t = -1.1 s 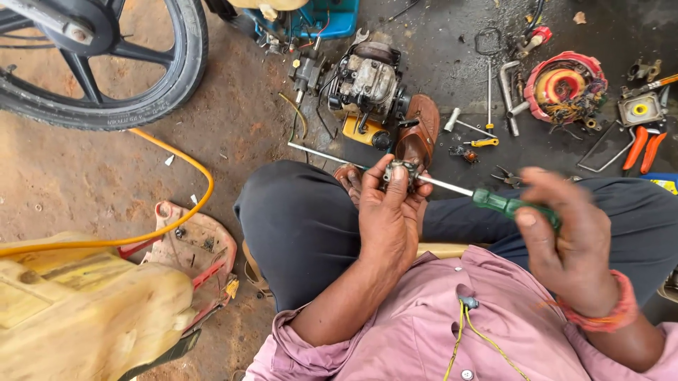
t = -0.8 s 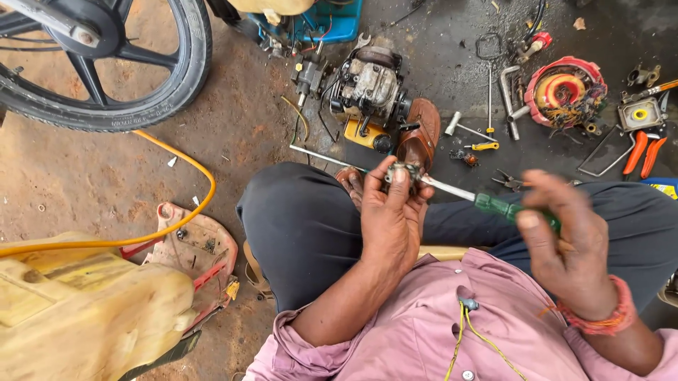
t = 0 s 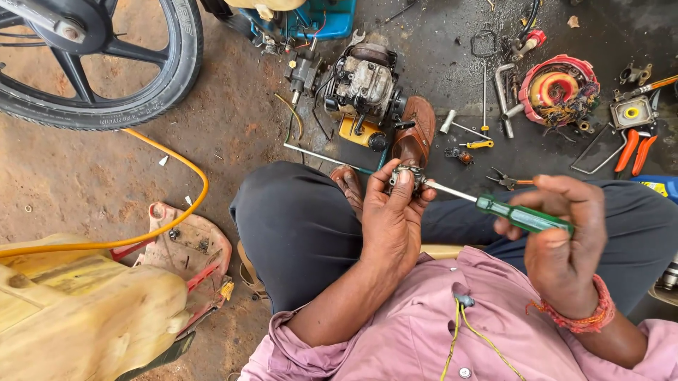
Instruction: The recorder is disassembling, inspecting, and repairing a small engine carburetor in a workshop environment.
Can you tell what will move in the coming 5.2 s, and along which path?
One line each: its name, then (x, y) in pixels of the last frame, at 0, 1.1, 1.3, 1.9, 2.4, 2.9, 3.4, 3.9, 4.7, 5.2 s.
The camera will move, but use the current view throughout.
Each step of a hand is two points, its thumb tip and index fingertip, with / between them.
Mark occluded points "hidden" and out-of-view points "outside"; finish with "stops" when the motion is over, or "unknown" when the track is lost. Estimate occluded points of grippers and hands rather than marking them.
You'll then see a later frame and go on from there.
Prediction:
small metal carburetor: (407, 180) (410, 180) (405, 179) (405, 178) (405, 179) (419, 181) (443, 177) (443, 183) (441, 186) (435, 192)
green-handled screwdriver: (496, 206) (497, 210) (492, 202) (491, 199) (493, 202) (545, 136) (535, 151) (522, 173) stops
left hand: (404, 174)/(399, 163) (406, 175)/(400, 163) (402, 174)/(395, 162) (402, 174)/(394, 162) (403, 175)/(395, 164) (419, 182)/(409, 156) (445, 192)/(434, 160) (450, 202)/(434, 169) (453, 204)/(436, 173) (461, 206)/(449, 174)
right hand: (534, 228)/(543, 185) (541, 224)/(557, 186) (524, 216)/(539, 187) (514, 223)/(530, 187) (510, 220)/(524, 183) (549, 144)/(547, 136) (489, 174)/(476, 192) (466, 183)/(470, 185) (467, 190)/(468, 182) (468, 199)/(470, 191)

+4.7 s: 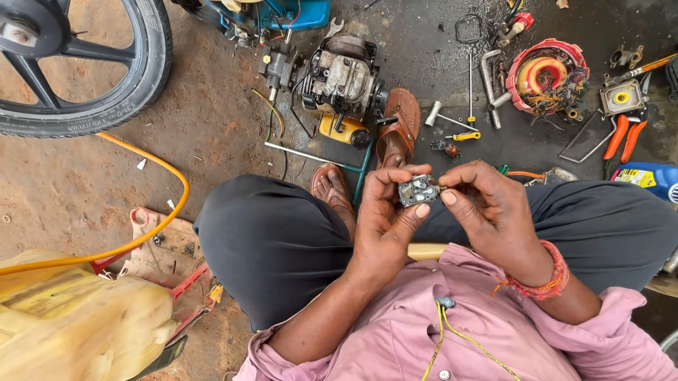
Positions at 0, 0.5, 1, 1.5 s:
left hand: (430, 210)/(411, 178) (438, 212)/(425, 178) stops

